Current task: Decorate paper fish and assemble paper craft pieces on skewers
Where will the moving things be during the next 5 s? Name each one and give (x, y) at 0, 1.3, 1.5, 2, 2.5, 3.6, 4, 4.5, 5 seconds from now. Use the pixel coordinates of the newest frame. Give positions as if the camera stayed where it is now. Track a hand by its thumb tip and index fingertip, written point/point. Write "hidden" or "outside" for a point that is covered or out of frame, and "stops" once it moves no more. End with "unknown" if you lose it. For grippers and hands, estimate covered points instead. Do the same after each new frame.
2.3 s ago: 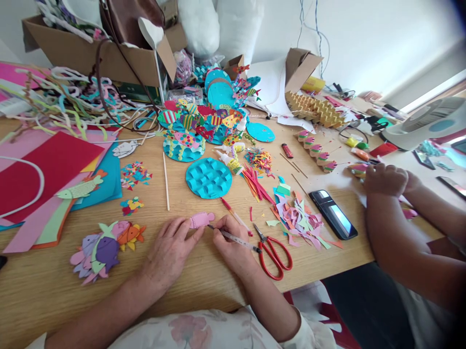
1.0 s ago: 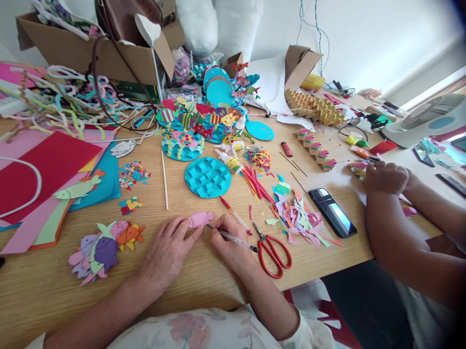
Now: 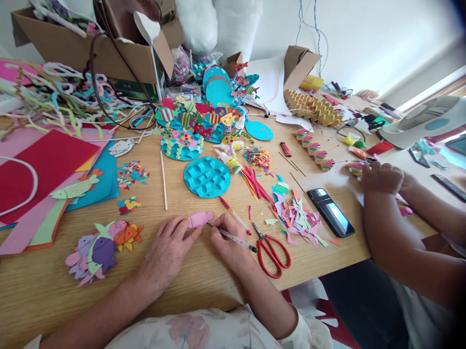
clear pen with black ends: (232, 237) (232, 236) (233, 236) (233, 237) (237, 237) (220, 223) stops
right hand: (216, 228)/(214, 230) (216, 229)/(215, 232) (216, 228)/(216, 232) (218, 229)/(217, 232) (219, 229)/(218, 231) (199, 219)/(200, 221) stops

